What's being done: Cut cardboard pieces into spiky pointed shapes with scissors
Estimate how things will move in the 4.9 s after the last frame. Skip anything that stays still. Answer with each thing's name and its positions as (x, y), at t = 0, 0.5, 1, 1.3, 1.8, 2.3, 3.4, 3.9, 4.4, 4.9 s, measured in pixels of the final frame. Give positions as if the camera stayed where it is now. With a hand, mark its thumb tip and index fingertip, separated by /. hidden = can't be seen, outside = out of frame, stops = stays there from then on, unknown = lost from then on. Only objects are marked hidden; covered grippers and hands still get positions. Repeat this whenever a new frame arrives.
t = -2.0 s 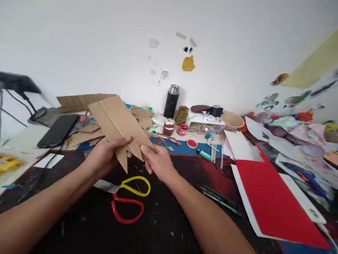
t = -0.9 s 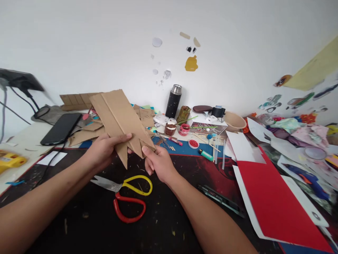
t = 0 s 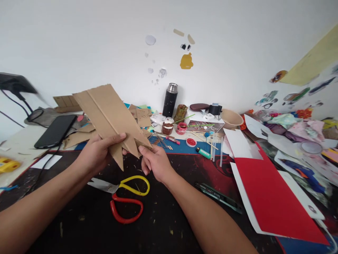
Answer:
spiky cardboard sheet: (110, 121) (114, 124) (117, 126) (117, 126) (124, 132) (122, 131) (91, 109) (77, 103) (89, 108) (99, 113)
small triangular cardboard scrap: hidden hidden hidden hidden hidden hidden (143, 162) (136, 164) hidden hidden
left hand: (131, 136)/(128, 134) (129, 137)/(127, 132) (130, 137)/(128, 134) (133, 139)/(131, 135) (134, 141)/(134, 140) (135, 143)/(133, 139) (106, 125)/(103, 114) (99, 113)/(101, 107) unknown
right hand: (136, 146)/(144, 156) (134, 147)/(139, 154) (136, 146)/(143, 156) (137, 146)/(137, 152) (134, 148)/(137, 155) (135, 151)/(137, 157) (135, 149)/(137, 156) (132, 153)/(131, 158) (85, 179)/(88, 172) (130, 147)/(130, 153)

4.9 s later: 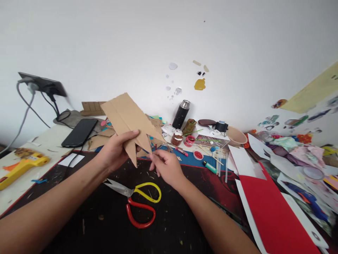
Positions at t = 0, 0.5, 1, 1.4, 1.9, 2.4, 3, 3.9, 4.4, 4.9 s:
spiky cardboard sheet: (129, 123) (138, 134) (144, 140) (148, 144) (149, 148) (133, 129) (122, 120) (117, 116) (121, 119) (125, 123)
scissors with red and yellow handles: (133, 195) (133, 195) (133, 195) (133, 195) (133, 195) (133, 195) (129, 197) (152, 166) (155, 167) (154, 169)
left hand: (143, 133)/(140, 130) (148, 142)/(146, 140) (154, 149)/(151, 148) (156, 153)/(154, 155) (150, 156)/(151, 157) (136, 137)/(138, 134) (131, 127)/(128, 125) (124, 122)/(123, 122) unknown
right hand: (148, 155)/(146, 160) (160, 153)/(157, 160) (157, 155)/(158, 162) (158, 157)/(157, 161) (157, 156)/(155, 163) (137, 182)/(139, 178) (130, 211)/(134, 198) (160, 163)/(148, 171) (157, 167)/(142, 166) (153, 174)/(142, 168)

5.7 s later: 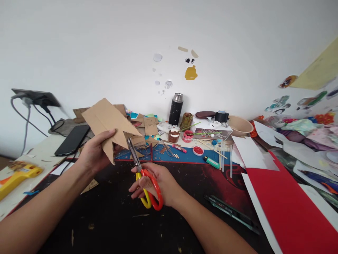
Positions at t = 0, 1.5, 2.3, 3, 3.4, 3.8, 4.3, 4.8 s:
spiky cardboard sheet: hidden (123, 134) (123, 136) (121, 135) (113, 129) (102, 124) (114, 128) (120, 132)
scissors with red and yellow handles: (142, 171) (149, 172) (151, 174) (150, 172) (149, 170) (146, 175) (147, 175) (153, 164)
right hand: (134, 179)/(131, 173) (131, 174)/(139, 172) (133, 173)/(141, 175) (135, 171)/(146, 177) (134, 172)/(145, 175) (133, 177)/(140, 178) (129, 181)/(137, 177) (139, 165)/(143, 168)

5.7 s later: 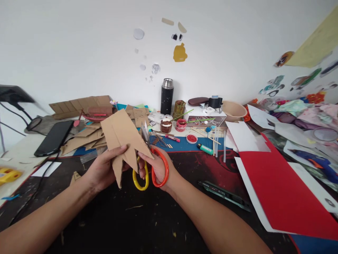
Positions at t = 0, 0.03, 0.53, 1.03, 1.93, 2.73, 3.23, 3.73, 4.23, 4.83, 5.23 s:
spiky cardboard sheet: (123, 138) (123, 138) (125, 142) (123, 139) (122, 138) (121, 141) (107, 130) (88, 120) (88, 121) (100, 127) (101, 128)
scissors with red and yellow handles: (148, 152) (148, 152) (148, 152) (150, 152) (149, 152) (145, 154) (148, 150) (128, 171) (130, 167) (138, 165) (139, 163)
left hand: (131, 148)/(133, 148) (131, 149)/(132, 148) (133, 150)/(133, 153) (132, 150)/(132, 151) (129, 146)/(129, 149) (126, 144)/(125, 149) (116, 135)/(110, 136) (101, 124)/(95, 132) (105, 128)/(100, 126) (122, 138)/(118, 134) (123, 140)/(120, 138)
right hand: (132, 152)/(140, 154) (132, 152)/(140, 155) (133, 152)/(140, 156) (133, 152)/(140, 154) (138, 150)/(141, 156) (134, 155)/(129, 147) (138, 149)/(131, 145) (123, 169)/(111, 169) (121, 168)/(116, 170) (119, 168)/(125, 169) (120, 166)/(132, 171)

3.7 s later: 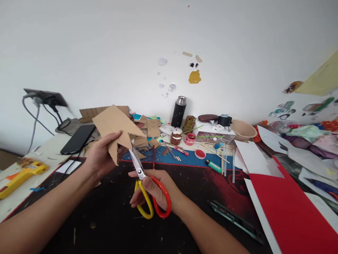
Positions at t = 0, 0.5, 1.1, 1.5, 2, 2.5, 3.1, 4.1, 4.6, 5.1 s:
spiky cardboard sheet: (116, 128) (115, 129) (124, 135) (125, 136) (124, 135) (124, 137) (124, 138) (123, 134) hidden hidden
scissors with red and yellow handles: (143, 178) (144, 175) (150, 173) (152, 172) (152, 173) (152, 174) (152, 175) (151, 173) (148, 177) (145, 179)
left hand: (124, 132)/(119, 138) (127, 136)/(123, 134) (140, 146)/(136, 143) (141, 148)/(137, 146) (142, 147)/(138, 146) (143, 148)/(139, 148) (144, 151)/(139, 148) (141, 147)/(134, 143) unknown
right hand: (143, 175)/(125, 174) (140, 174)/(130, 176) (136, 175)/(138, 176) (137, 172)/(144, 179) (135, 174)/(145, 180) (134, 174)/(144, 180) (135, 174)/(147, 181) (136, 171)/(144, 179) (131, 180)/(138, 183) (130, 187)/(132, 182)

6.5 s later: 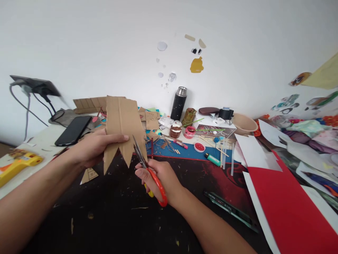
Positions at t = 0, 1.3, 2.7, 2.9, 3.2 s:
spiky cardboard sheet: (125, 128) (118, 123) hidden (107, 119) (118, 125)
scissors with red and yellow handles: (146, 168) (147, 169) (142, 174) (148, 169) (153, 161)
left hand: (132, 138)/(132, 134) (127, 130)/(125, 124) unknown
right hand: (132, 170)/(137, 172) (129, 171)/(135, 174) (124, 178)/(136, 180) (129, 171)/(138, 175) (138, 159)/(144, 165)

